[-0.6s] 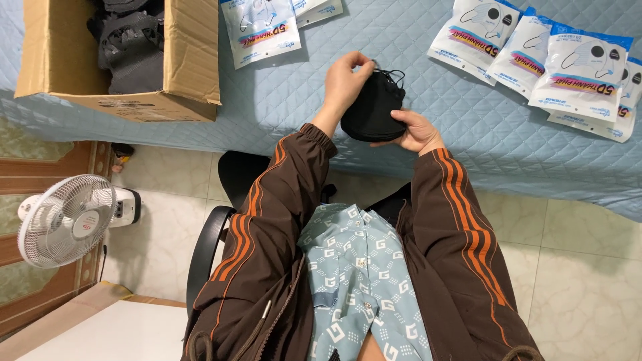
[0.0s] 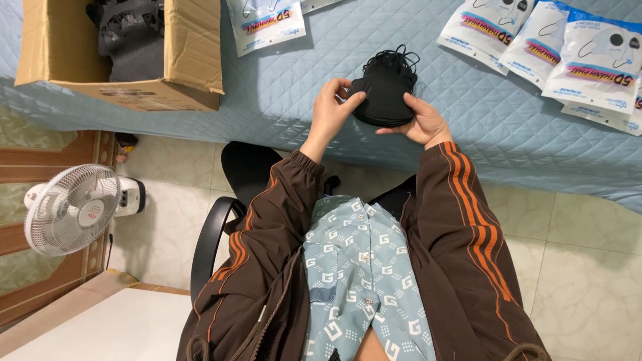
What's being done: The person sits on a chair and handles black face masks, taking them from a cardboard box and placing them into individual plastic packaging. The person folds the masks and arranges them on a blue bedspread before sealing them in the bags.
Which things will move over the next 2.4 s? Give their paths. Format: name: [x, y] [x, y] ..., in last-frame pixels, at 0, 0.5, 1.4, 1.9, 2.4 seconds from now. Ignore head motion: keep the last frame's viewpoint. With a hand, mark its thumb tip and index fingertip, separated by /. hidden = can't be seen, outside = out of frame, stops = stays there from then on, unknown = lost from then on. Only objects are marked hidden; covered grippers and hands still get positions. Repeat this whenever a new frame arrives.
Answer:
stack of black face masks: [385, 95] [384, 95] [398, 82] stops
single black face mask: hidden hidden [339, 86] [350, 91] [352, 94]
left hand: [364, 93]/[352, 86] [356, 95]/[352, 87] [314, 88]/[310, 81] [331, 96]/[325, 89] [339, 78]/[350, 63]
right hand: [406, 94]/[384, 93] [405, 97]/[389, 90] [420, 92]/[406, 82] [421, 87]/[403, 75] [413, 89]/[397, 80]

